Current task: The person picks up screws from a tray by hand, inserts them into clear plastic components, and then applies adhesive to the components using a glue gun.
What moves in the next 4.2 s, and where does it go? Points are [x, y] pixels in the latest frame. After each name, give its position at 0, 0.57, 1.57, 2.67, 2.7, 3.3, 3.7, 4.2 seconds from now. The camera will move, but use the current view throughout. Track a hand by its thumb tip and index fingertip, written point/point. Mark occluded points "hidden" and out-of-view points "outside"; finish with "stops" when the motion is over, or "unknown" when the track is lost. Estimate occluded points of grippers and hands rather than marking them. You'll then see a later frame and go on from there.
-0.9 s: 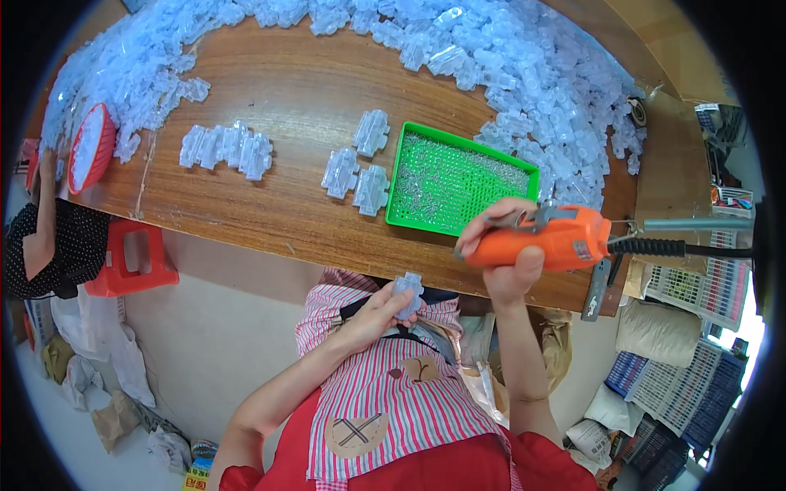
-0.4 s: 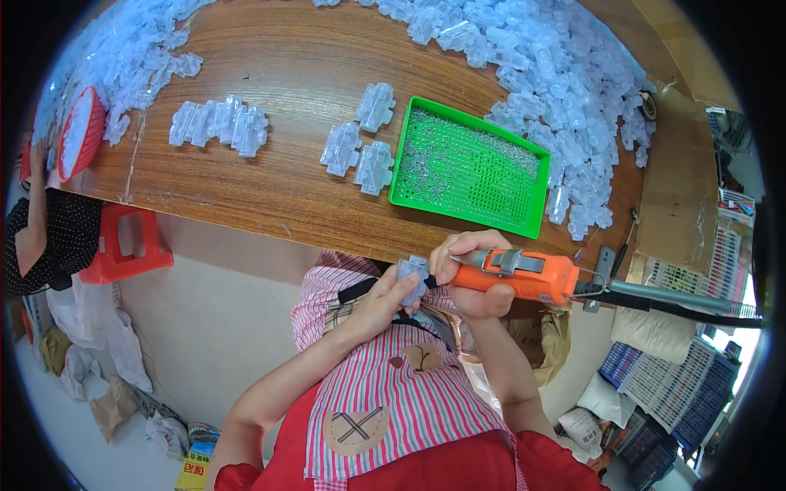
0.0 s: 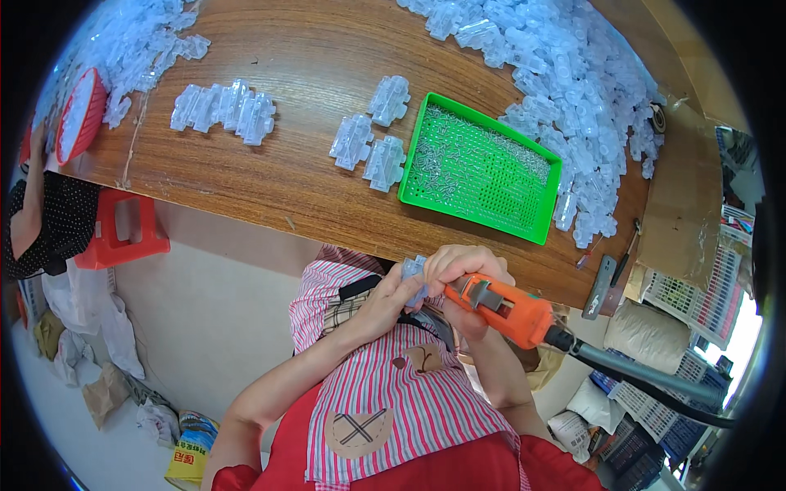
orange electric screwdriver: [501, 307] [565, 298] [510, 299] [521, 302] [519, 301] [538, 276] [628, 198] [666, 189]
clear plastic component: [414, 280] [415, 276] [410, 266] [408, 269] [408, 268] [405, 271] [432, 247] [445, 245]
left hand: [419, 276]/[423, 280] [414, 273]/[418, 270] [416, 278]/[407, 274] [415, 275]/[398, 264] [415, 274]/[398, 264] [410, 275]/[397, 266] [424, 259]/[419, 220] [435, 232]/[423, 223]
right hand: [467, 331]/[447, 273] [569, 326]/[498, 243] [477, 317]/[447, 264] [499, 324]/[460, 261] [494, 321]/[459, 264] [520, 293]/[479, 226] [575, 177]/[576, 161] [477, 277]/[519, 232]

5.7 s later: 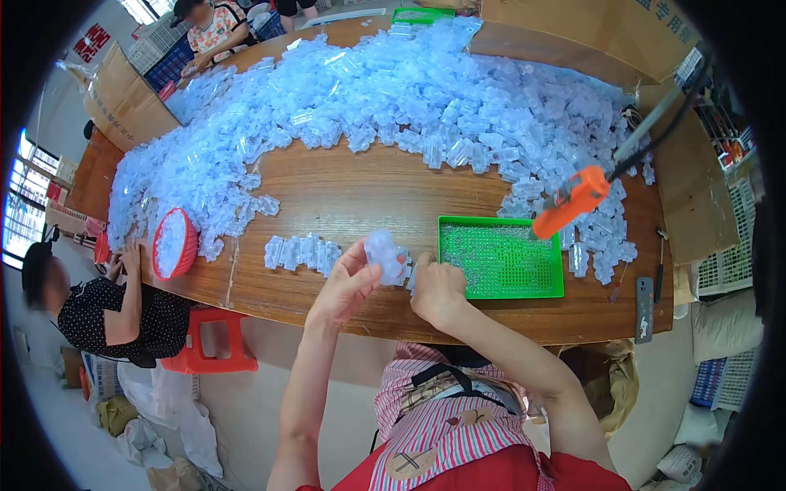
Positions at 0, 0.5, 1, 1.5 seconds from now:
clear plastic component: [383, 257] [415, 283] [385, 266] [374, 263]
bunch of three clear plastic components: [407, 270] [514, 367] [594, 399] hidden
left hand: [380, 268]/[383, 236] [408, 297]/[402, 249] [386, 281]/[373, 261] [373, 284]/[365, 262]
right hand: [421, 292]/[435, 256] [499, 384]/[506, 351] [583, 410]/[606, 395] [509, 360]/[509, 344]

